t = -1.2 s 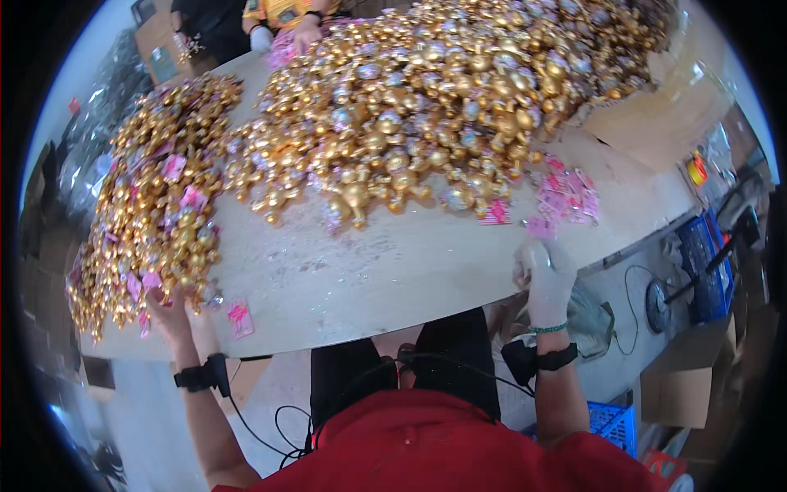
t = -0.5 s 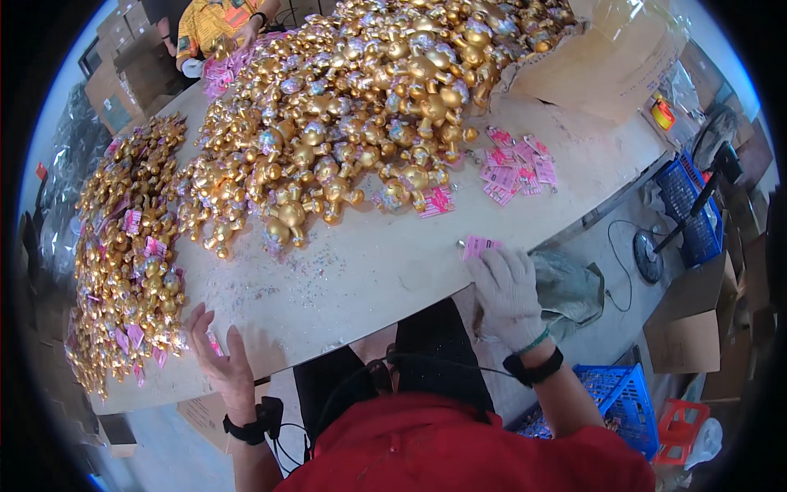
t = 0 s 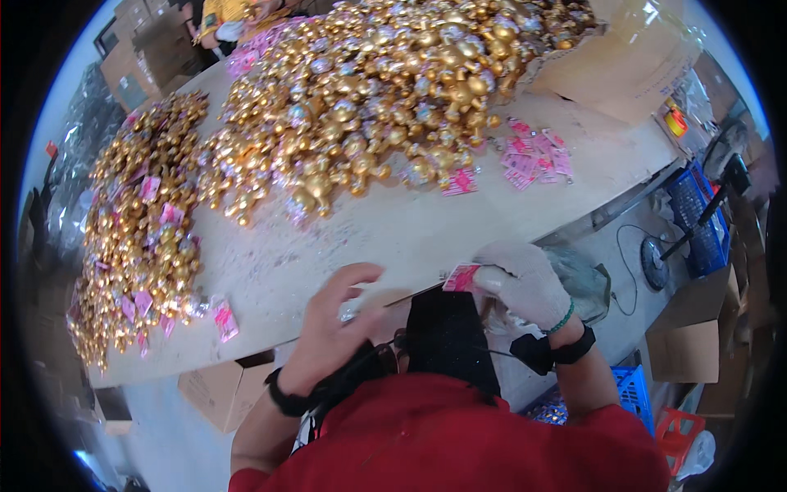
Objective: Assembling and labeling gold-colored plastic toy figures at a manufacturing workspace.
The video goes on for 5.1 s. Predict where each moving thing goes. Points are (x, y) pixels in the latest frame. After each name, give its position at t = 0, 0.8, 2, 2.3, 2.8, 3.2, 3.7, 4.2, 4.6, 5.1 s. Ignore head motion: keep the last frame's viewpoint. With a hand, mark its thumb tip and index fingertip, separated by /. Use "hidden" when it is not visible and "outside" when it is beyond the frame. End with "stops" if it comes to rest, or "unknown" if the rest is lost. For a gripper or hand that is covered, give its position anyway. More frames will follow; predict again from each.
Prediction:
pink packaged tag: (462, 278) (412, 328) hidden hidden hidden hidden hidden hidden hidden hidden
gold plastic toy figure: (316, 187) (316, 187) (316, 187) (296, 165) (294, 171) (284, 232) (280, 277) (273, 292) (275, 312) (285, 319)
left hand: (374, 316)/(376, 283) (401, 325)/(399, 333) (373, 295)/(353, 292) (329, 209)/(315, 175) (336, 208)/(314, 180) (252, 208)/(274, 193) (267, 262)/(266, 245) (274, 285)/(263, 263) (303, 320)/(267, 282) (328, 332)/(289, 294)
right hand: (481, 278)/(475, 261) (424, 332)/(414, 303) (402, 346)/(401, 332) (405, 344)/(406, 339) (399, 340)/(400, 339) (397, 298)/(393, 303) (353, 305)/(354, 289) (350, 322)/(355, 314) (360, 328)/(357, 330) (366, 332)/(349, 341)

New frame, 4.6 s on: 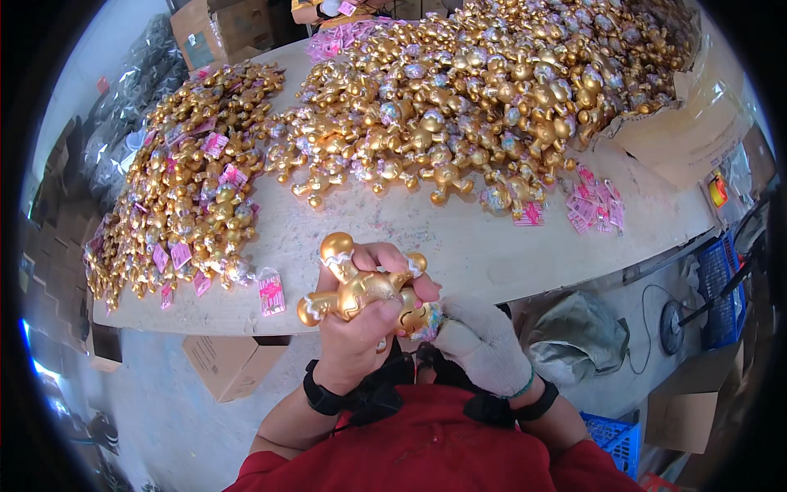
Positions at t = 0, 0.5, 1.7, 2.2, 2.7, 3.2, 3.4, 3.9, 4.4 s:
pink packaged tag: hidden hidden hidden (411, 330) hidden hidden hidden (436, 336) (304, 282)
gold plastic toy figure: (373, 295) (380, 303) (368, 300) (359, 281) (366, 293) (366, 293) (372, 294) (361, 286) (249, 268)
left hand: (399, 309)/(368, 265) (418, 325)/(389, 281) (400, 308)/(380, 273) (363, 274)/(351, 255) (368, 291)/(358, 266) (377, 301)/(366, 274) (385, 304)/(374, 277) (364, 283)/(365, 261) (236, 243)/(245, 234)
right hand: (433, 328)/(425, 330) (439, 333)/(417, 338) (427, 333)/(421, 342) (415, 321)/(407, 315) (421, 340)/(419, 321) (423, 344)/(419, 333) (421, 342)/(414, 337) (421, 319)/(406, 326) (487, 266)/(474, 268)

